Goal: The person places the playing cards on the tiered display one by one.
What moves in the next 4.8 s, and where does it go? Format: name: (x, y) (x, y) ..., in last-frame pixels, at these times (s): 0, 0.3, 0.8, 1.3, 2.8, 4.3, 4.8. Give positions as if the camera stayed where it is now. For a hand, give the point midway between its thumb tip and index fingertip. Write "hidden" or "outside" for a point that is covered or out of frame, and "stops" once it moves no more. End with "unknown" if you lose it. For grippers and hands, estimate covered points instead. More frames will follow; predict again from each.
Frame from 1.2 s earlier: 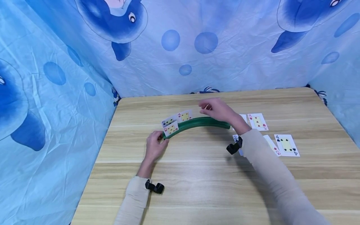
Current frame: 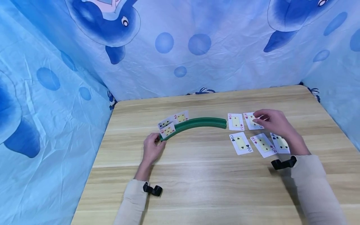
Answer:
four of spades card: (281, 144) (281, 144) (281, 144) (284, 143) (285, 141) (282, 130) (256, 116)
right hand: (252, 118) (265, 124) (275, 137) (278, 143) (280, 144) (287, 126) (260, 111)

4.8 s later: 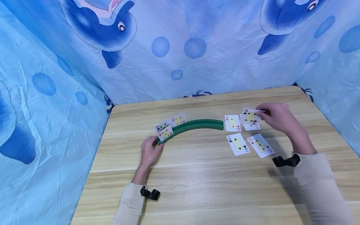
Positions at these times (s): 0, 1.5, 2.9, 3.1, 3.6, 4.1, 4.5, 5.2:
four of spades card: (251, 117) (187, 121) (181, 125) stops
right hand: (255, 112) (187, 115) (181, 121) (183, 118) (201, 111) (230, 105) (246, 112) (246, 125)

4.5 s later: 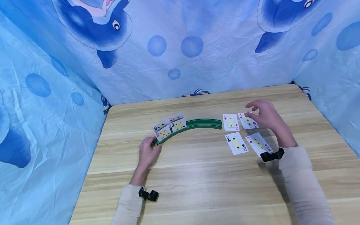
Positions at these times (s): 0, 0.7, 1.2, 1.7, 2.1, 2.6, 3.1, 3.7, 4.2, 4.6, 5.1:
three of hearts card: (247, 121) (247, 121) (247, 121) (247, 121) (248, 119) (250, 119) (250, 119) (251, 120) (248, 116) (239, 113) (223, 110)
right hand: (244, 111) (245, 124) (244, 124) (244, 124) (244, 119) (247, 120) (252, 115) (255, 117) (252, 113) (243, 110) (226, 106)

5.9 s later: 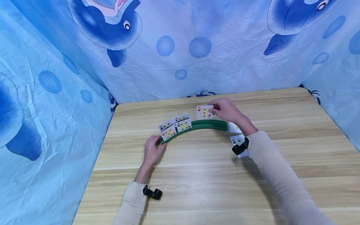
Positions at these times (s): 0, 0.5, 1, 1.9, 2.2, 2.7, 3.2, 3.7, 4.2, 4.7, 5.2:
three of hearts card: (205, 112) (200, 114) stops
right hand: (206, 109) (200, 111) (199, 112) (217, 107) (233, 110) (253, 122) (259, 135) (261, 149) (261, 152) stops

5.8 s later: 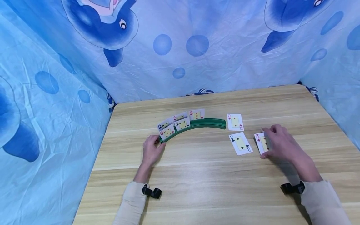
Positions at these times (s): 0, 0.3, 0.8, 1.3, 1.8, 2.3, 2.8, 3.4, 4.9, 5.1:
three of diamonds card: (264, 143) (266, 144) (269, 147) (267, 147) (253, 131) (231, 119) (208, 116) (200, 119) stops
right hand: (261, 144) (264, 145) (272, 145) (273, 145) (258, 129) (234, 115) (211, 112) (202, 116) (219, 106) (226, 104)

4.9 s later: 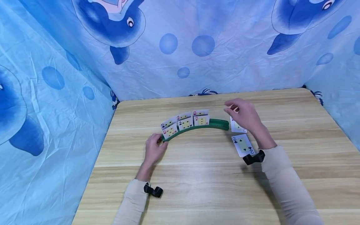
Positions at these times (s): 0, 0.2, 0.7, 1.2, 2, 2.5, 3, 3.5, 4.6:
two of diamonds card: (238, 126) (238, 126) (238, 126) (238, 126) (238, 124) (237, 123) (238, 122) (242, 121) (247, 124)
right hand: (223, 107) (231, 104) (236, 111) (234, 118) (233, 126) (233, 126) (234, 121) (239, 119) (248, 119)

